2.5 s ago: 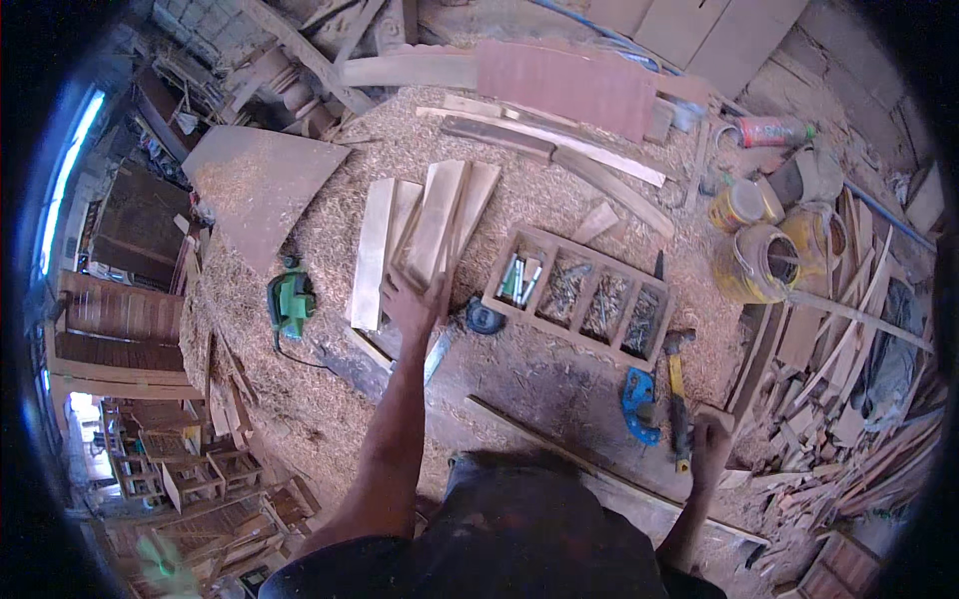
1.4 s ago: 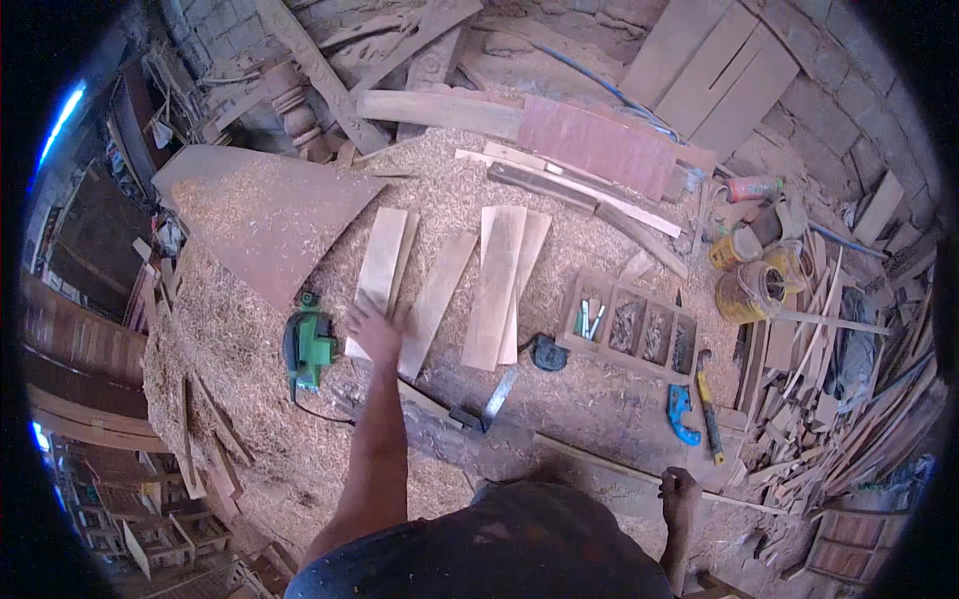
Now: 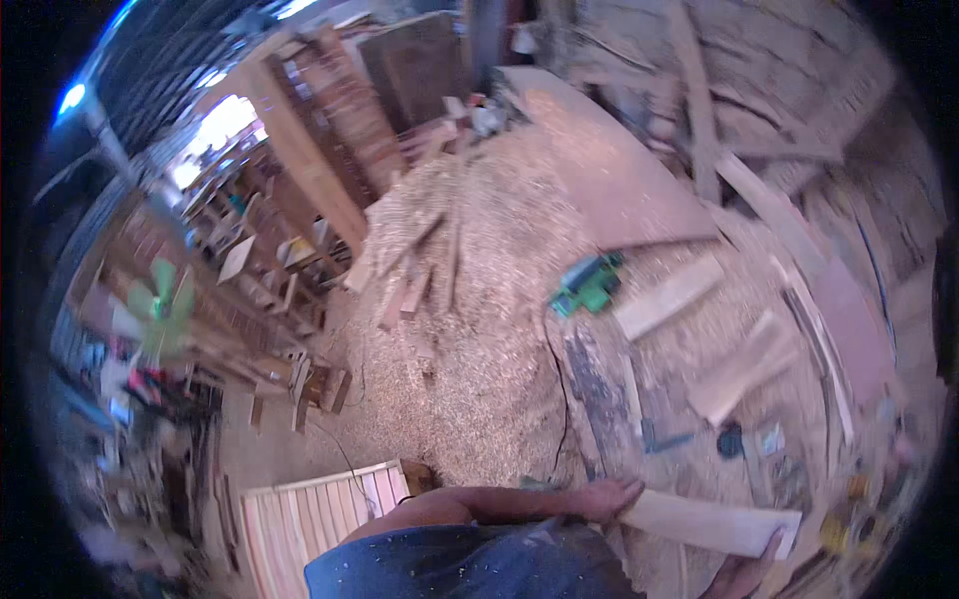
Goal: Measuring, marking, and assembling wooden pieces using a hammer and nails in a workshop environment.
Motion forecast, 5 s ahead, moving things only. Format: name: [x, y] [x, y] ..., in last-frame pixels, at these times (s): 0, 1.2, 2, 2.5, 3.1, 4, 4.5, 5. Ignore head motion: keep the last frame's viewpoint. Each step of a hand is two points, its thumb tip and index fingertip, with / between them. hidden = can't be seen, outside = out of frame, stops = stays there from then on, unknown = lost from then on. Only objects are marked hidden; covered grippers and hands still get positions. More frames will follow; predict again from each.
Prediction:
claw hammer with yellow and black handle: [755, 582] [755, 582] [755, 582] [755, 582] [766, 561] [771, 574] [785, 543] [773, 550]
long thin wooden strip: hidden outside outside outside outside [800, 596] outside [789, 596]
short pale wooden plank: [707, 526] [702, 542] [723, 483] [722, 476] [719, 495] [741, 495] [741, 492] [743, 515]
left hand: [620, 514]/[641, 480] [759, 501]/[772, 494] [771, 482]/[782, 465] [770, 486]/[782, 470] [751, 494]/[767, 477] [770, 479]/[793, 463] [779, 487]/[803, 472] [776, 504]/[783, 490]
right hand: [774, 537]/[775, 523] [726, 568]/[736, 557] [760, 493]/[772, 475] [750, 509]/[761, 487] [779, 578]/[783, 584] [789, 554]/[798, 543] [806, 518]/[810, 514] [799, 527]/[793, 523]

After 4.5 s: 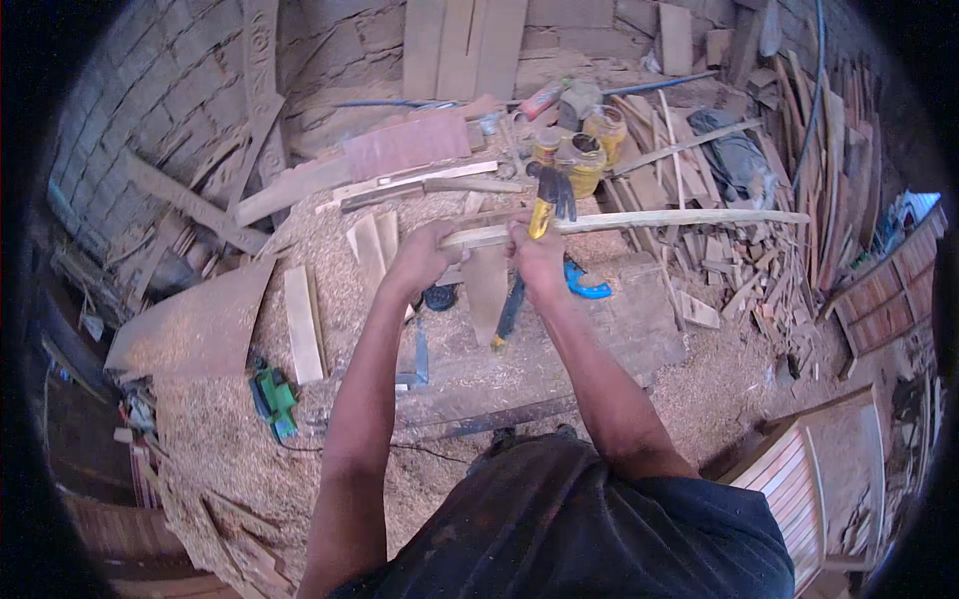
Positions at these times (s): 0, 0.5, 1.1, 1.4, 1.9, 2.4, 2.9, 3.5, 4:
claw hammer with yellow and black handle: [532, 247] [524, 263] [528, 271] [525, 271] [524, 268] [522, 268] [536, 276] [534, 291] [529, 287]
long thin wooden strip: [629, 220] [599, 232] [622, 239] [614, 239] [615, 238] [604, 247] [595, 257] stops
short pale wooden plank: [485, 292] [495, 294] [496, 316] [492, 312] [490, 311] [494, 315] [488, 297] [481, 274] [476, 280]
left hand: [465, 258]/[463, 230] [487, 260]/[481, 251] [486, 259]/[485, 252] [486, 262]/[489, 260] [482, 261]/[490, 260] [486, 273]/[487, 272] [453, 258]/[456, 254] [544, 244]/[543, 243] [543, 236]/[542, 235]
right hand: [511, 225]/[511, 220] [514, 233]/[512, 240] [516, 239]/[516, 236] [513, 239]/[515, 236] [510, 240]/[512, 236] [512, 248]/[511, 245] [518, 275]/[517, 271] [505, 290]/[503, 279] [504, 291]/[502, 282]

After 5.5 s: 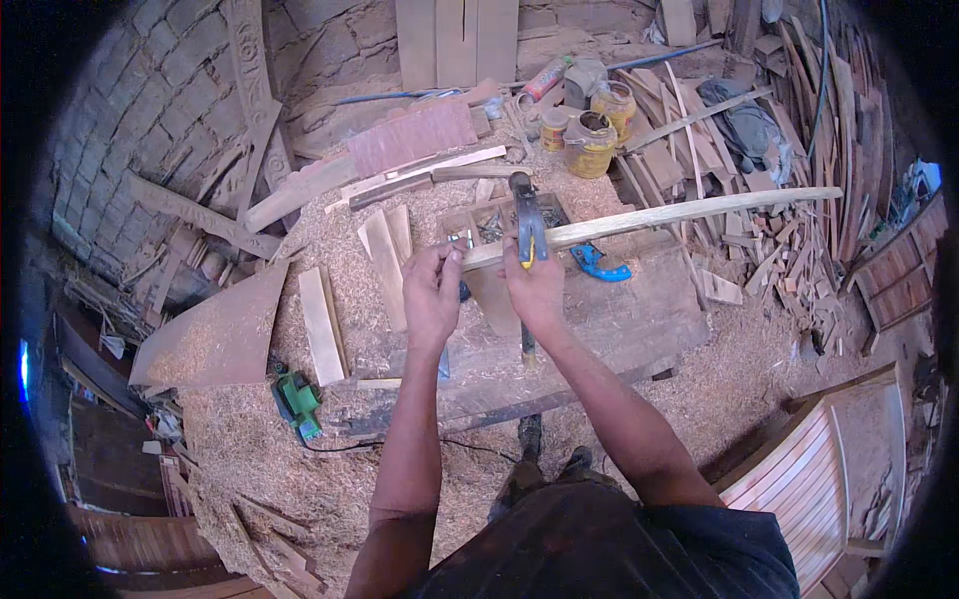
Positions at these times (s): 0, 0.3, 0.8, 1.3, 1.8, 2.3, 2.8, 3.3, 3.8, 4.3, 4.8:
claw hammer with yellow and black handle: [527, 258] [534, 255] [555, 261] [503, 215] [500, 208] [547, 263] [546, 257] stops
right hand: [506, 244]/[510, 239] [510, 241]/[516, 240] [523, 245]/[536, 223] [513, 233]/[483, 179] [513, 236]/[483, 185] [523, 230]/[529, 230] stops

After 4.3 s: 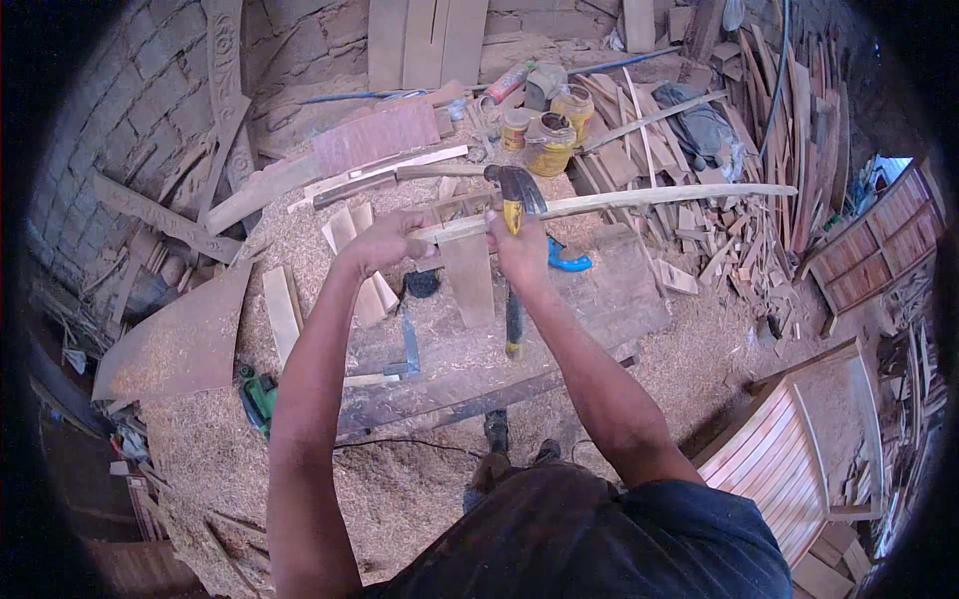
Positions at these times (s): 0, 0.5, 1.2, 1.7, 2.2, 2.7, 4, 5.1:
claw hammer with yellow and black handle: [514, 240] [516, 241] [543, 258] [489, 169] [494, 136] [480, 217] [494, 229] [535, 289]
long thin wooden strip: [599, 201] [598, 201] [599, 199] [607, 196] [620, 200] [596, 200] [602, 209] [568, 264]
left hand: [437, 256]/[439, 242] [434, 254]/[436, 241] [438, 247]/[433, 234] [446, 249]/[441, 229] [444, 250]/[441, 232] [443, 245]/[439, 229] [451, 252]/[442, 231] [433, 280]/[428, 266]
right hand: [490, 216]/[494, 219] [491, 216]/[496, 216] [513, 219]/[534, 200] [496, 192]/[479, 148] [494, 168]/[488, 116] [496, 216]/[472, 172] [505, 236]/[486, 186] [515, 266]/[521, 266]

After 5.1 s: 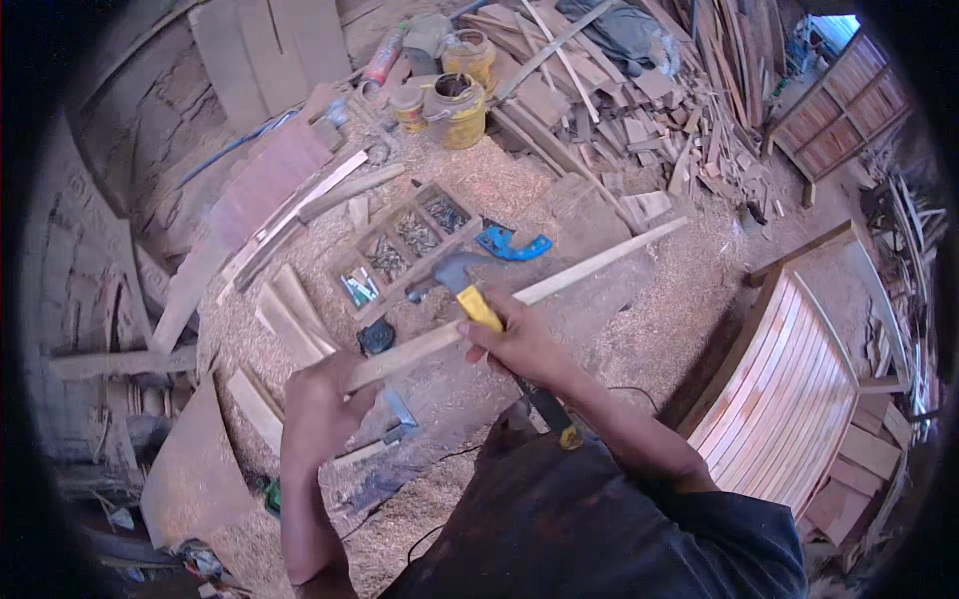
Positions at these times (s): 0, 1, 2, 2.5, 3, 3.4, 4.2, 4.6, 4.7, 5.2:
claw hammer with yellow and black handle: [498, 337] [485, 324] [494, 273] [489, 245] [515, 237] [453, 248] [439, 247] [490, 255] [490, 244] [482, 258]
long thin wooden strip: [527, 295] [539, 290] [507, 190] [523, 165] [546, 174] [537, 177] [550, 176] [571, 170] stops
short pale wooden plank: hidden [391, 351] [417, 371] [407, 348] [416, 327] [419, 326] stops
left hand: [378, 389]/[366, 371] [448, 212]/[446, 209] [320, 350]/[310, 334] [342, 321]/[347, 307] [371, 286]/[374, 275] [381, 277]/[381, 271] [396, 281]/[382, 268] [410, 293]/[388, 276] stops
right hand: [464, 323]/[472, 310] [463, 333]/[469, 331] [449, 273]/[453, 245] [436, 237]/[446, 213] [464, 217]/[477, 199] [460, 277]/[438, 211] [471, 270]/[433, 216] [506, 277]/[476, 214] [508, 274]/[479, 208] [503, 284]/[471, 226]

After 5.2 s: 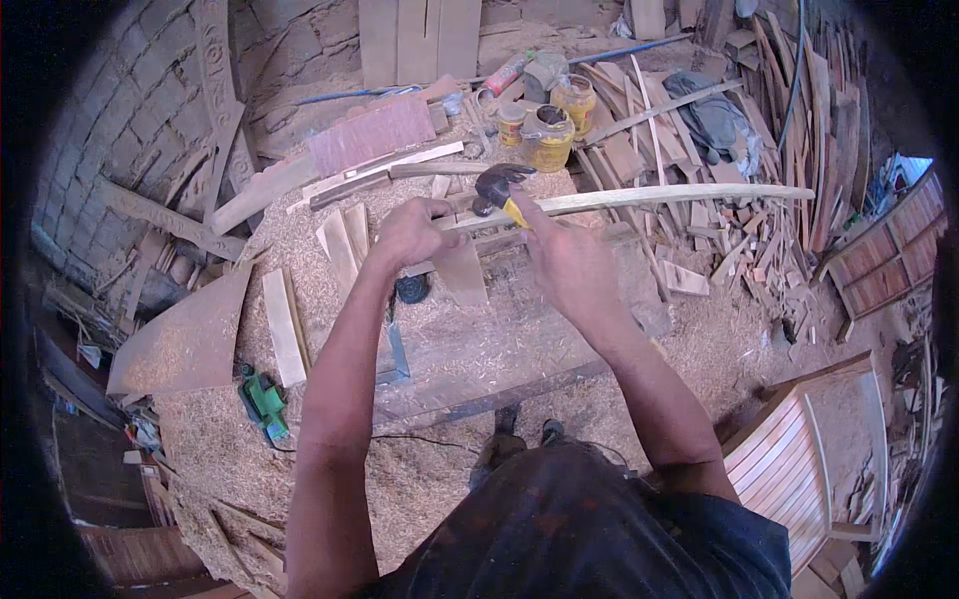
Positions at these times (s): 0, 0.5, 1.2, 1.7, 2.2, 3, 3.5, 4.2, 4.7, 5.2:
claw hammer with yellow and black handle: [521, 217] [503, 208] [573, 147] [512, 229] [543, 158] [497, 211] [555, 339] [538, 338] stops
long thin wooden strip: [614, 198] [603, 199] [561, 206] [599, 201] [628, 195] [600, 191] [603, 152] [575, 221] [601, 215] [629, 220]
short pale wooden plank: [460, 271] [458, 274] [459, 274] [460, 276] [460, 274] [460, 264] [463, 242] [410, 289] hidden hidden
left hand: [455, 242]/[446, 228] [455, 246]/[450, 224] [463, 250]/[454, 220] [465, 247]/[452, 221] [461, 245]/[454, 220] [460, 239]/[449, 189] [453, 175]/[448, 167] [420, 214]/[417, 212] [457, 206]/[454, 180] [601, 295]/[612, 264]
right hand: [530, 243]/[522, 192] [517, 217]/[495, 159] [535, 206]/[526, 147] [525, 245]/[503, 196] [542, 210]/[539, 149] [516, 242]/[494, 189] [529, 327]/[531, 308] [571, 363]/[574, 358] [883, 495]/[893, 475] unknown

